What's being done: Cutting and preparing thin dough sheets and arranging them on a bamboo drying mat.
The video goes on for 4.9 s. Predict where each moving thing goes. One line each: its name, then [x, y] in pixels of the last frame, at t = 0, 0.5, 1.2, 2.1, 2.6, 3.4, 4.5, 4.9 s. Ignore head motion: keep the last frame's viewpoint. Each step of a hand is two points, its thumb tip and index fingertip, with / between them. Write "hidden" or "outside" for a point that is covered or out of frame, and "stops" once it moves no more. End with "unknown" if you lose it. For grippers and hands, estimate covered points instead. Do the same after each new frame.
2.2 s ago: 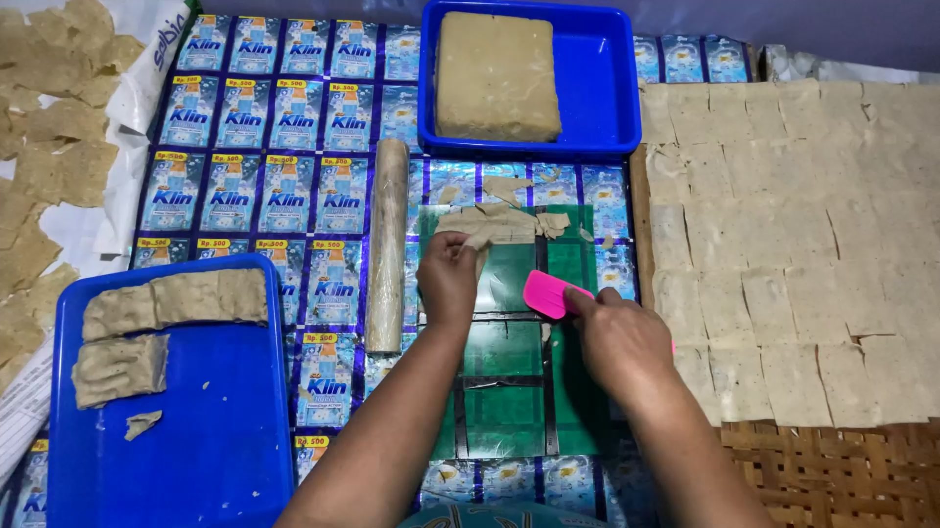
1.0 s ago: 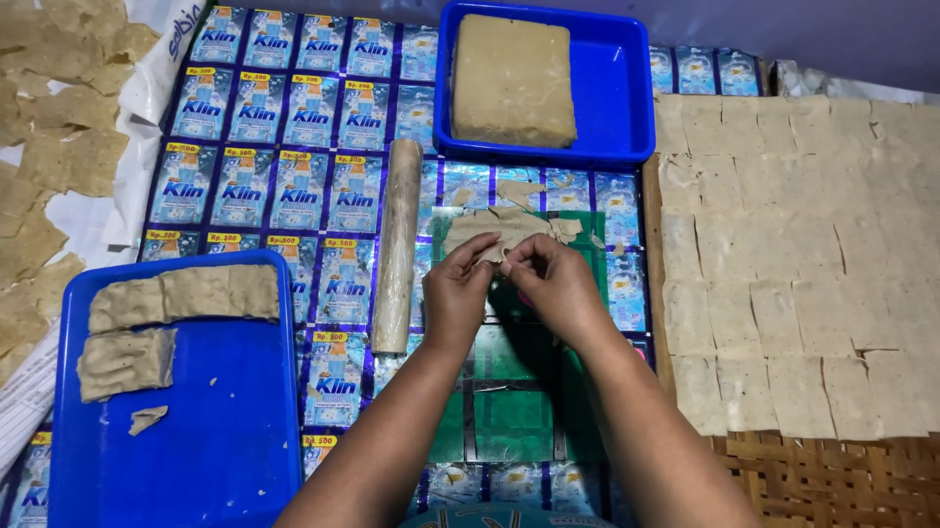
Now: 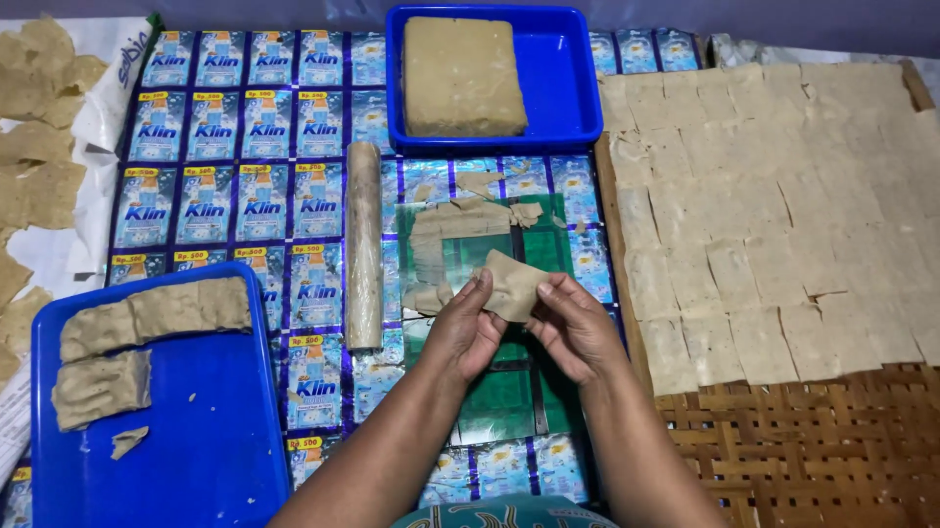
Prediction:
pink plastic spatula: [535, 285] [535, 285] [535, 285] [535, 285] [531, 281] [466, 277] [441, 232] [544, 262]
thin square dough piece: [513, 286] [598, 386] [661, 386] [666, 409] stops
irregular leftover dough sheet: [454, 224] [454, 224] [454, 224] [454, 224] [454, 224] [437, 242] [467, 211] [470, 208]
left hand: [485, 277]/[491, 273] [580, 354]/[595, 357] [648, 431]/[646, 440] [605, 422]/[611, 418] [431, 332]/[423, 298] [421, 330]/[397, 295] [412, 330]/[394, 299] [411, 327]/[397, 291]
right hand: [545, 287]/[539, 281] [637, 400]/[627, 383] [701, 410]/[695, 395] [704, 444]/[706, 429] [562, 323]/[559, 291] [485, 291]/[461, 289] [448, 263]/[442, 228] [548, 283]/[549, 267]

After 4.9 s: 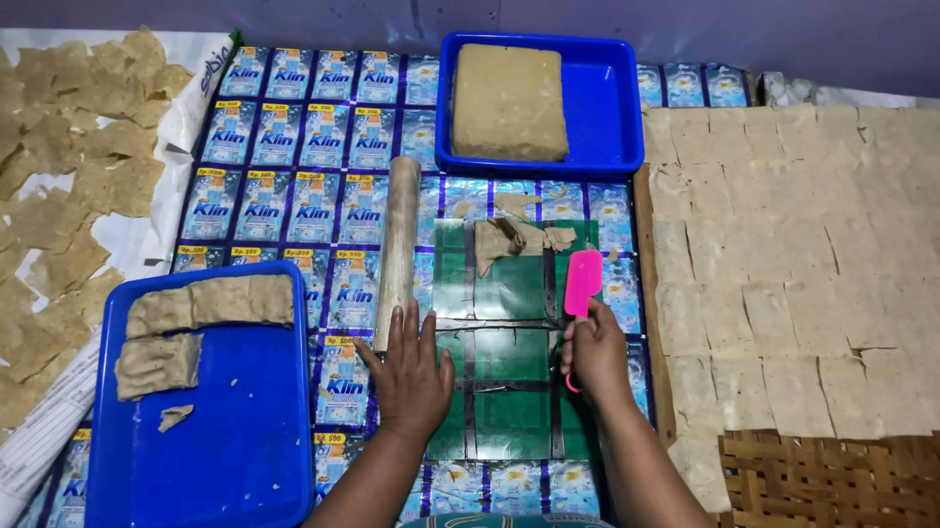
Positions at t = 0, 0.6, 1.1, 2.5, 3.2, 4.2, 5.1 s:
pink plastic spatula: [580, 298] [526, 252] [549, 212] [567, 247] [461, 377] stops
plastic-wrapped rolling pin: [398, 254] [398, 254] [398, 254] [398, 254] [409, 235] [515, 247] [513, 265]
irregular leftover dough sheet: [510, 239] [501, 232] [514, 228] [516, 213] [519, 205] stops
left hand: [442, 351]/[432, 315] [470, 259]/[473, 219] [505, 231]/[485, 199] [479, 255]/[500, 234] [404, 294]/[377, 251] [472, 216]/[465, 219] [480, 251]/[475, 222]
right hand: [583, 320]/[585, 303] [564, 294]/[532, 263] [570, 221]/[552, 217] [613, 257]/[570, 255] [509, 316]/[504, 313] [546, 211]/[557, 208] [546, 251]/[555, 216]

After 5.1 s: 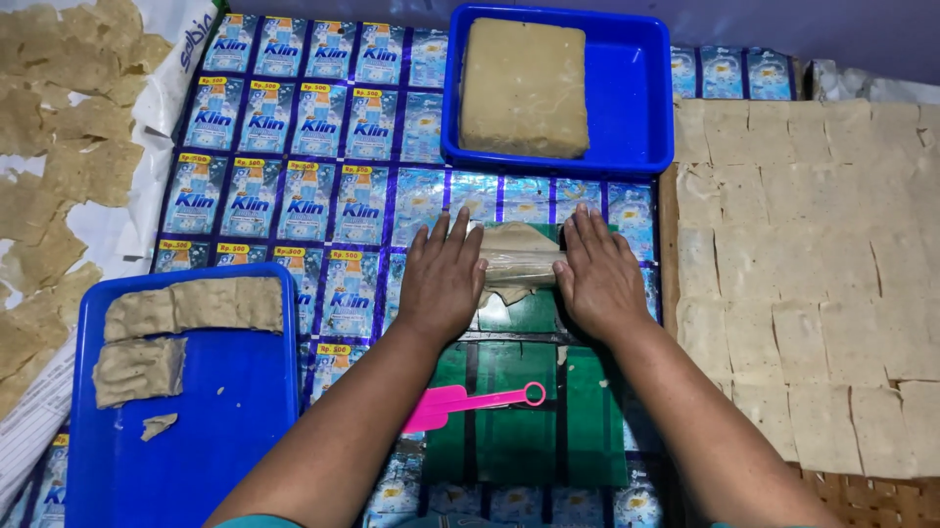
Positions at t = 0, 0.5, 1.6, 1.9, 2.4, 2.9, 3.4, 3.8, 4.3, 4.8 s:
plastic-wrapped rolling pin: [520, 268] [517, 316] [519, 259] [507, 265] [495, 295] [493, 322] [505, 282] [506, 262] [495, 300] [491, 332]
left hand: [484, 262]/[480, 228] [500, 274]/[509, 227] [488, 218]/[467, 159] [467, 234]/[448, 182] [453, 284]/[445, 242] [448, 343]/[440, 296] [465, 246]/[456, 210] [449, 209]/[434, 155] [449, 290]/[438, 248] [447, 350]/[437, 302]
right hand: [556, 262]/[568, 223] [536, 373]/[557, 322] [559, 292]/[551, 242] [541, 219]/[556, 182] [534, 276]/[554, 236] [530, 348]/[555, 295] [542, 250]/[561, 206] [540, 202]/[560, 150] [537, 287]/[536, 245] [529, 358]/[546, 307]

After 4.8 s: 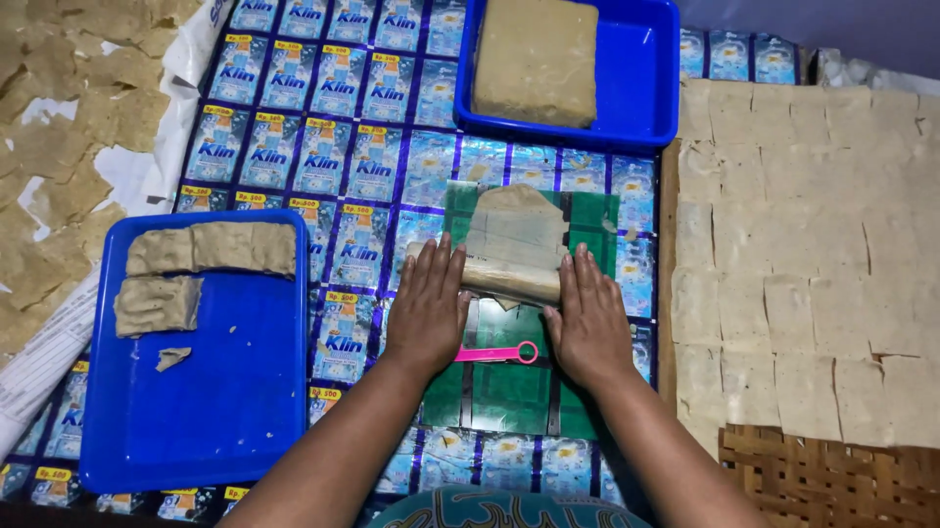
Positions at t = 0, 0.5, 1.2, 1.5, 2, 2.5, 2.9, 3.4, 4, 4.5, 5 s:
pink plastic spatula: [472, 355] [472, 355] [439, 360] [450, 345] [460, 336] [480, 311] [566, 317] [563, 291] [566, 243] [519, 264] [491, 291]
plastic-wrapped rolling pin: [511, 280] [529, 225] [527, 248] [466, 202] [423, 199] [424, 201] [425, 202] [426, 200] [425, 194] stops
left hand: [469, 293]/[462, 247] [493, 186]/[481, 153] [477, 263]/[471, 221] [443, 257]/[413, 235] [421, 264]/[401, 230] stops
right hand: [546, 307]/[566, 257] [565, 184]/[579, 146] [446, 369]/[448, 346] [469, 367]/[467, 350] [455, 364]/[476, 324] [493, 342]/[492, 326] [563, 335]/[575, 335] [560, 311]/[574, 309] [562, 259]/[577, 256] [518, 283]/[532, 278] [485, 318]/[500, 305]

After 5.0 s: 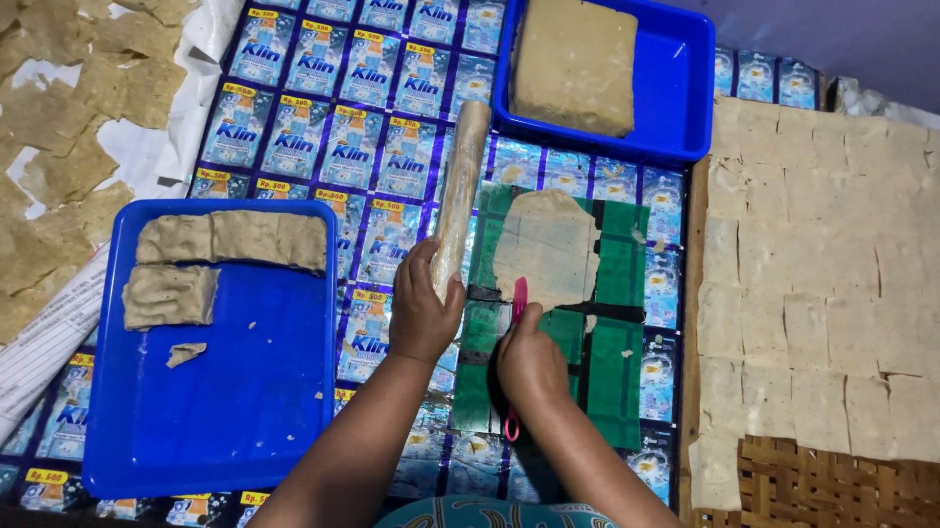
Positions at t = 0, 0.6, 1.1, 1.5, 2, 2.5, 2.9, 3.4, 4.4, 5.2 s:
pink plastic spatula: [520, 307] [523, 268] [532, 228] [647, 242] [633, 239] [605, 233] [561, 225] [601, 259] [572, 276] [621, 331]
right hand: [512, 334]/[526, 321] [519, 287]/[538, 270] [530, 243]/[546, 242] [663, 250]/[663, 246] [647, 243]/[650, 243] [614, 232]/[622, 238] [572, 223]/[578, 227] [612, 258]/[618, 263] [588, 277]/[590, 279] [632, 357]/[615, 328]

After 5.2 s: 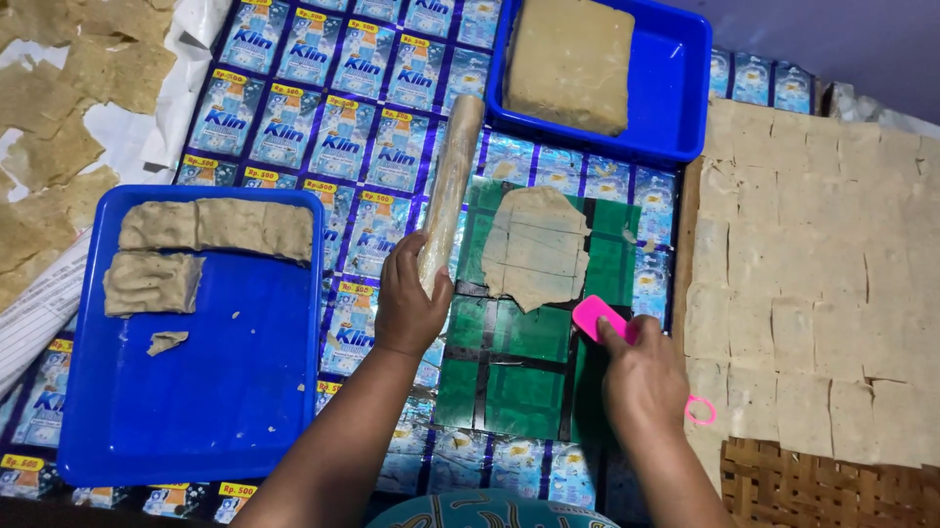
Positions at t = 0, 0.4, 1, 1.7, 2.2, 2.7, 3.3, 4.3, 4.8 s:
pink plastic spatula: [611, 327] [609, 270] [639, 263] [555, 324] [563, 329] [577, 343] [610, 276] [592, 305] [584, 319]
thin rectangular dough piece: [540, 249] [540, 249] [540, 249] [540, 249] [540, 249] [540, 249] [575, 254] [566, 279] [621, 364]
left hand: [442, 273]/[423, 238] [442, 272]/[427, 240] [440, 271]/[428, 241] [441, 275]/[428, 244] [443, 274]/[430, 243] [448, 273]/[459, 253] [574, 294]/[566, 243] [564, 256]/[559, 255] [609, 333]/[611, 335]
right hand: [621, 353]/[605, 324] [619, 299]/[601, 272] [649, 266]/[663, 271] [561, 348]/[568, 338] [561, 347]/[557, 347] [590, 370]/[590, 354] [637, 283]/[623, 292] [628, 297]/[584, 288] [655, 383]/[659, 374]

